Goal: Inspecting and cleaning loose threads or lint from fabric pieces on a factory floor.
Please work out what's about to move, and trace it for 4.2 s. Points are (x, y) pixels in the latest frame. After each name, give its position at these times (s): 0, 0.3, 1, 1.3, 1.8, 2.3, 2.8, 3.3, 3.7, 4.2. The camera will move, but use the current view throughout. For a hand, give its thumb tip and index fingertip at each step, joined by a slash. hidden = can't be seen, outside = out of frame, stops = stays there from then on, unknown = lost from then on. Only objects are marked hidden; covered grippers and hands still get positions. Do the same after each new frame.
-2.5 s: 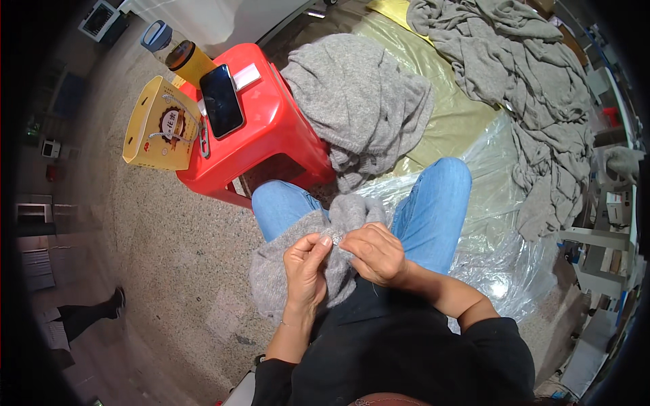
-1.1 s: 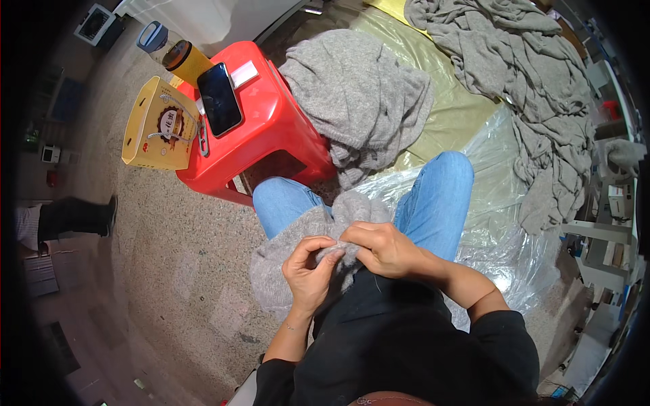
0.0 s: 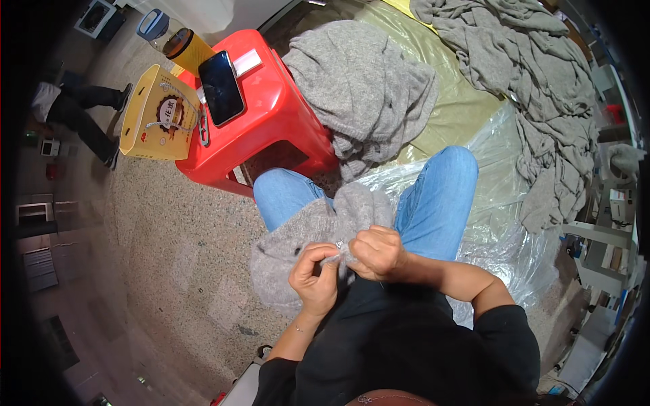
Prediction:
grey knit sweater: (321, 233) (322, 240) (324, 246) (321, 249) (332, 249) (338, 233) (334, 240) (333, 239) (327, 239) (324, 236)
left hand: (340, 253)/(335, 252) (318, 250)/(314, 245) (327, 244)/(324, 235) (332, 245)/(328, 234) (312, 235)/(310, 228) (306, 231)/(304, 224) (293, 242)/(295, 233) (315, 226)/(316, 227) (331, 235)/(331, 231) (337, 246)/(334, 241)
right hand: (349, 261)/(359, 252) (376, 227)/(371, 216) (335, 222)/(336, 224) (334, 232)/(339, 233) (327, 245)/(329, 233) (322, 243)/(323, 237) (395, 211)/(386, 201) (391, 230)/(383, 218) (353, 247)/(347, 239) (359, 248)/(355, 239)

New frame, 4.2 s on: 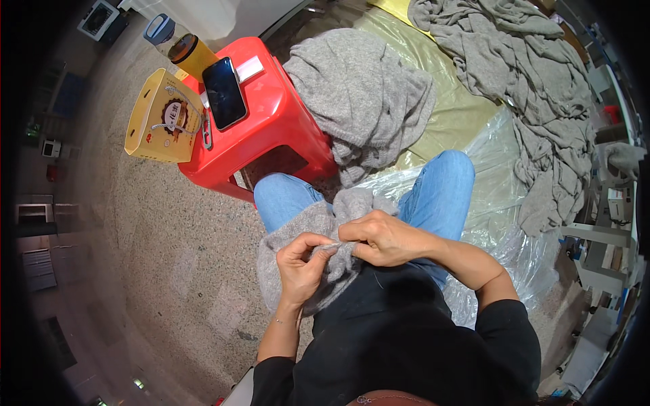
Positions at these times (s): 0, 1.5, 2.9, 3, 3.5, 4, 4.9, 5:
grey knit sweater: (323, 239) outside hidden hidden hidden hidden hidden hidden
grey knit sweater: (357, 91) (357, 91) (365, 152) (320, 199) (305, 244) (331, 244) (316, 235) (315, 235)
left hand: (336, 249)/(333, 243) (323, 248)/(317, 232) (294, 227)/(294, 207) (177, 281)/(181, 246) (194, 278)/(188, 268) (290, 245)/(286, 233) (310, 251)/(306, 245) (307, 238)/(304, 234)

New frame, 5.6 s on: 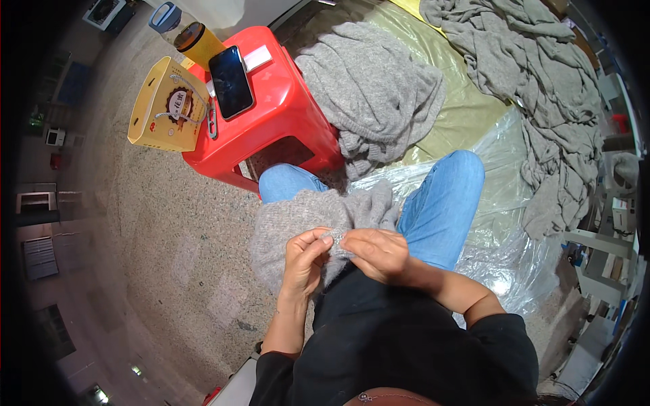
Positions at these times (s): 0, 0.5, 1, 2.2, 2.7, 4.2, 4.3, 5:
left hand: (328, 239)/(330, 231) (333, 245)/(332, 239) (330, 245)/(331, 235) (340, 247)/(338, 242) (330, 237)/(327, 231) (336, 239)/(330, 231) (337, 242)/(332, 235) (330, 245)/(327, 239)
right hand: (351, 251)/(347, 243) (353, 243)/(343, 232) (345, 244)/(347, 236) (339, 230)/(344, 229) (338, 239)/(343, 231) (352, 239)/(347, 235) (358, 240)/(348, 231) (357, 247)/(352, 239)

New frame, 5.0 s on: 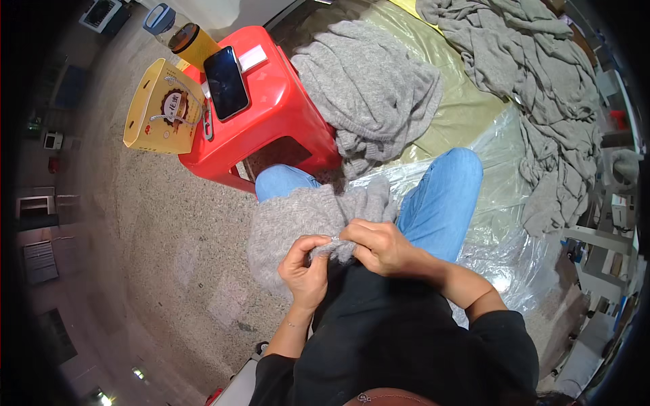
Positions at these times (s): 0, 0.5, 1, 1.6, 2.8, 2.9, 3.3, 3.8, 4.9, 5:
left hand: (327, 246)/(324, 241) (329, 248)/(328, 246) (325, 248)/(325, 245) (312, 251)/(319, 237) (314, 228)/(309, 220) (307, 221)/(302, 214) (278, 246)/(280, 243) (321, 230)/(323, 230) (325, 246)/(325, 241) (325, 246)/(324, 239)
right hand: (354, 247)/(349, 240) (355, 256)/(351, 248) (351, 250)/(350, 242) (368, 223)/(366, 213) (325, 239)/(330, 234) (324, 240)/(328, 235) (392, 210)/(382, 199) (369, 239)/(362, 233) (342, 250)/(344, 244) (342, 248)/(344, 241)

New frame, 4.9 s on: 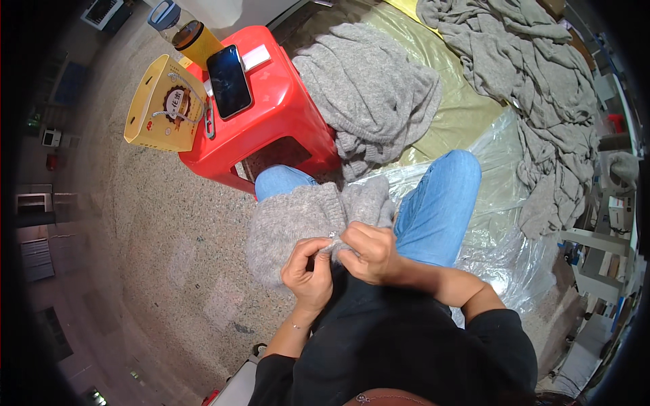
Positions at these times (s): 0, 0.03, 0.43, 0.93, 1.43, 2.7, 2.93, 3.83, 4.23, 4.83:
grey knit sweater: (310, 221) (310, 221) (320, 226) (314, 227) (314, 224) (321, 220) (324, 225) (320, 218) (319, 218) (315, 218)
left hand: (328, 245)/(328, 240) (327, 244)/(327, 238) (308, 247)/(311, 238) (327, 249)/(329, 246) (333, 236)/(326, 229) (306, 236)/(307, 229) (282, 244)/(286, 236) (323, 234)/(324, 230) (330, 244)/(326, 236) (332, 247)/(334, 243)
right hand: (344, 249)/(347, 243) (345, 247)/(346, 240) (388, 199)/(385, 193) (336, 219)/(339, 224) (333, 220)/(339, 223) (345, 239)/(344, 233) (393, 210)/(382, 203) (350, 246)/(345, 240) (355, 242)/(339, 233) (352, 243)/(350, 237)

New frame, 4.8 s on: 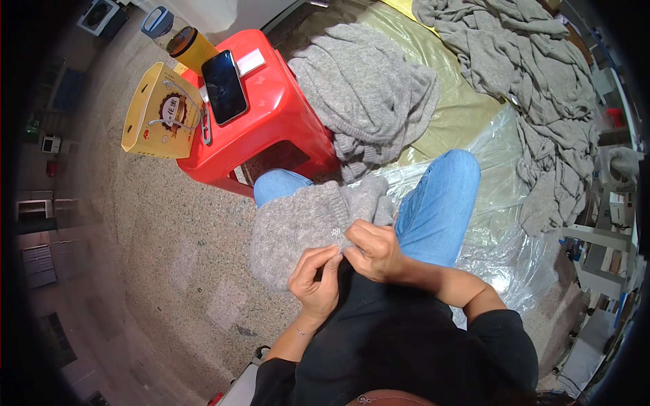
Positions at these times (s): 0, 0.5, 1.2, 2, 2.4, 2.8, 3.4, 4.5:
grey knit sweater: (313, 223) (319, 220) (316, 224) (334, 229) (540, 8) (535, 27) hidden hidden
grey knit sweater: (363, 86) (363, 86) (363, 86) (363, 86) (363, 86) (363, 86) (370, 81) (314, 237)
left hand: (332, 251)/(333, 247) (341, 245)/(333, 235) (341, 228)/(338, 219) (300, 239)/(299, 230) (287, 234)/(288, 232) (320, 232)/(321, 230) (340, 189)/(332, 166) (225, 267)/(224, 263)
right hand: (351, 247)/(349, 241) (353, 245)/(347, 239) (361, 229)/(353, 219) (396, 194)/(381, 184) unknown

